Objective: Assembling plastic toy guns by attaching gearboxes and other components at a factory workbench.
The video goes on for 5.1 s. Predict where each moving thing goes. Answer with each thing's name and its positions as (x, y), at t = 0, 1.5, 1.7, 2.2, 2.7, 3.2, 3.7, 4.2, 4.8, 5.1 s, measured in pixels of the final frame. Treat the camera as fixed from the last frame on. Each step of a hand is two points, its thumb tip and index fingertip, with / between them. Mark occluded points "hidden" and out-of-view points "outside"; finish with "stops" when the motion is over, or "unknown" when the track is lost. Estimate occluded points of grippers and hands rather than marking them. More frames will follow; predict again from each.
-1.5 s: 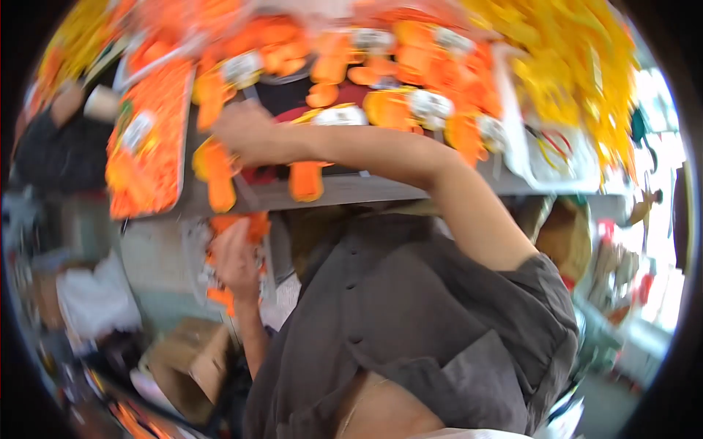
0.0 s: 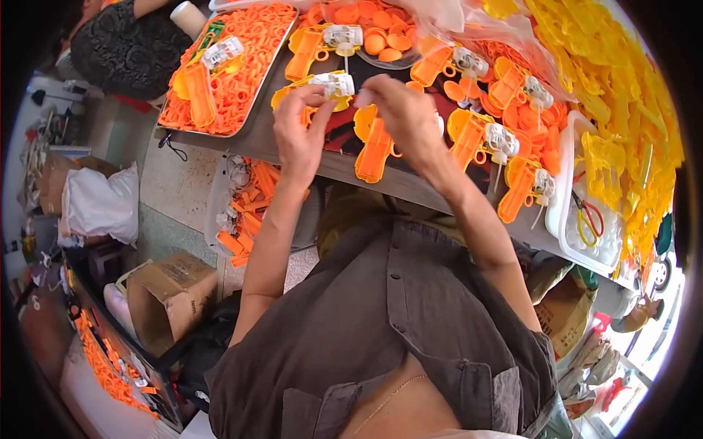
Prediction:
orange and yellow toy gun with white gearbox: (313, 94) (304, 96) (304, 96) (304, 96) (304, 96) (309, 94) (310, 91) (316, 92) (300, 94) (299, 93)
translucent white cap with tube: (362, 99) (350, 94) (342, 103) (334, 118) (327, 132) (333, 129) (327, 131) (323, 126) (305, 122) (305, 121)
left hand: (328, 103)/(321, 95) (340, 104)/(333, 96) (343, 116)/(333, 98) (339, 128)/(335, 107) (309, 124)/(308, 107) (321, 101)/(311, 95) (323, 104)/(321, 97) (316, 92)/(321, 72) (301, 87)/(309, 60) (296, 86)/(308, 56)
right hand: (379, 98)/(372, 89) (353, 96)/(346, 78) (344, 108)/(344, 79) (342, 125)/(344, 117) (355, 99)/(358, 86) (342, 108)/(335, 77) (348, 107)/(333, 77) (342, 115)/(331, 74) (308, 109)/(320, 49) (312, 106)/(321, 49)

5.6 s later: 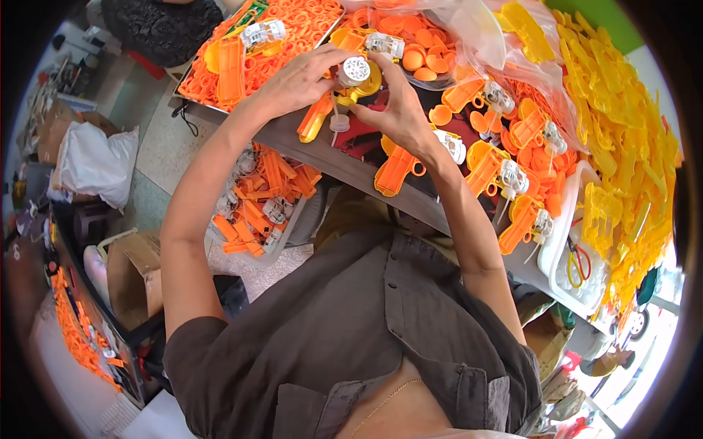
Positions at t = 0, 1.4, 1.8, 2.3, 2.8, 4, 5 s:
orange and yellow toy gun with white gearbox: (335, 93) (336, 93) (339, 92) (348, 92) (342, 95) (347, 93) (352, 95)
translucent white cap with tube: (339, 123) (338, 122) (338, 122) (354, 133) (356, 133) (360, 109) (366, 114)
left hand: (336, 81)/(357, 55) (341, 79)/(363, 60) (340, 83)/(363, 62) (356, 99)/(368, 63) (349, 141)/(355, 119) (355, 112)/(363, 104) (353, 115)/(369, 113)
right hand: (355, 107)/(370, 55) (358, 104)/(375, 60) (357, 103)/(374, 58) (362, 98)/(373, 76) (364, 92)/(374, 77) (364, 96)/(365, 77) (367, 95)/(363, 78)

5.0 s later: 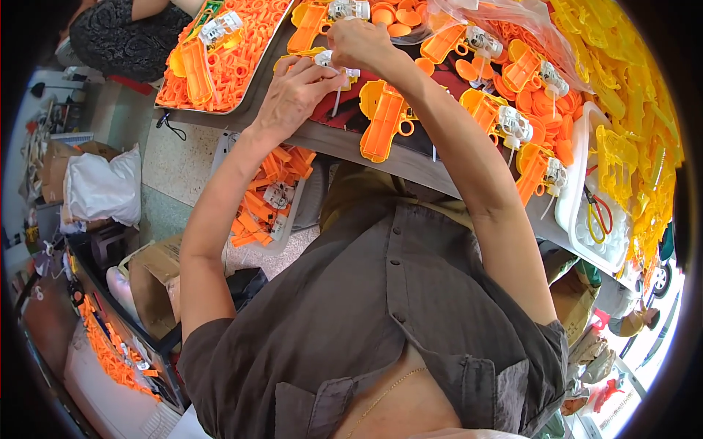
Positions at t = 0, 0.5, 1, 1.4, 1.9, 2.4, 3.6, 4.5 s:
orange and yellow toy gun with white gearbox: (200, 52) (200, 52) (200, 52) (200, 52) (200, 52) (200, 52) (198, 49) (215, 34)
left hand: (327, 87)/(343, 81) (329, 86)/(340, 81) (330, 87)/(330, 76) (319, 86)/(313, 73) (322, 89)/(320, 72) (324, 90)/(326, 74) (201, 69)/(176, 55) (220, 51)/(211, 37)
right hand: (340, 64)/(334, 48) (339, 61)/(336, 49) (336, 63)/(336, 48) (332, 69)/(337, 48) (331, 69)/(341, 50) (347, 104)/(352, 97) (466, 156)/(467, 140) (579, 190)/(580, 183)

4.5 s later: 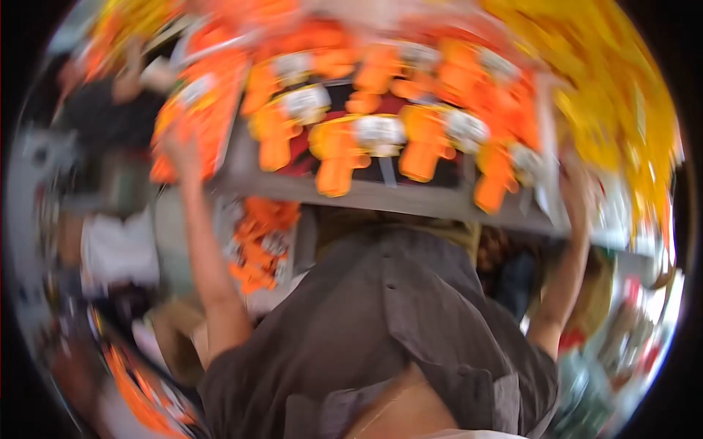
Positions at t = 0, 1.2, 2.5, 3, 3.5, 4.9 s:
orange and yellow toy gun with white gearbox: (185, 112) (181, 111) (175, 112) (176, 113) (176, 113) (204, 98)
translucent white cap with tube: hidden (313, 102) (219, 98) (208, 113) hidden (214, 115)
left hand: (193, 126)/(182, 114) (204, 144)/(201, 138) (212, 109)/(206, 105) (217, 123)/(201, 109) (214, 116)/(206, 105) (213, 123)/(210, 107)
right hand: (561, 167)/(561, 159) (327, 84)/(304, 87) (224, 94)/(220, 85) (210, 119)/(206, 103) (210, 119)/(212, 112) (232, 83)/(239, 64)

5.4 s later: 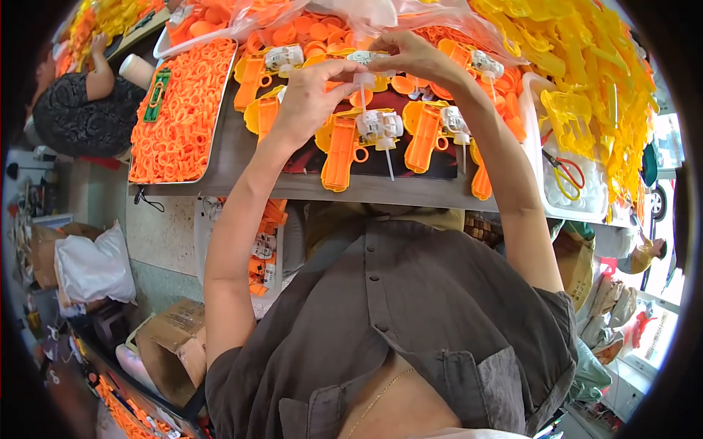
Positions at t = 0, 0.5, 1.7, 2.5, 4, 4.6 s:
orange and yellow toy gun with white gearbox: (341, 66) (298, 59) (364, 70) (363, 69) (362, 58) (361, 52)
translucent white cap with tube: (364, 80) (343, 76) (386, 85) (381, 87) (385, 79) (380, 71)
left hand: (361, 83)/(360, 70) (339, 86)/(336, 66) (379, 83)/(384, 71) (371, 85)/(385, 81) (371, 82)/(390, 72) (367, 72)/(369, 55)
right hand: (370, 64)/(369, 54) (337, 47)/(336, 45) (379, 66)/(377, 64) (377, 70)/(375, 68) (379, 53)/(372, 63) (376, 50)/(366, 47)

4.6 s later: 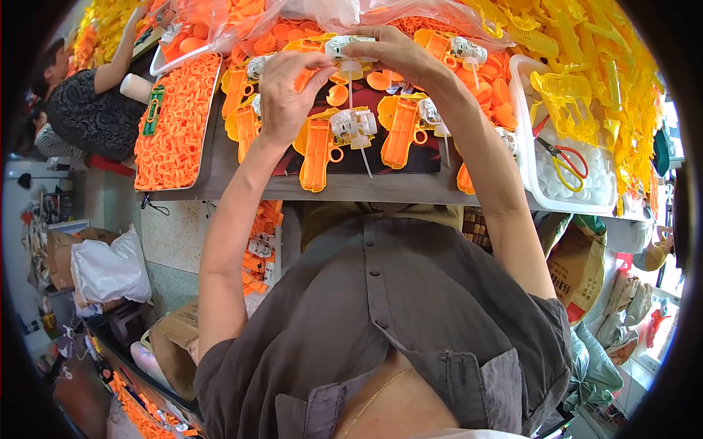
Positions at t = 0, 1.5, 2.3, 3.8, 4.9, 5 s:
orange and yellow toy gun with white gearbox: (324, 55) (321, 103) (323, 102) (328, 76) (308, 72) (309, 70)
translucent white cap with tube: (350, 70) (311, 96) (317, 91) (343, 94) (341, 90) (341, 88)
left hand: (335, 74)/(333, 57) (315, 89)/(320, 38) (317, 84)/(333, 36) (327, 74)/(353, 19) (324, 82)/(308, 38) (325, 80)/(310, 36)
right hand: (344, 50)/(339, 48) (335, 94)/(327, 48) (343, 85)/(336, 45) (337, 67)/(349, 45) stops

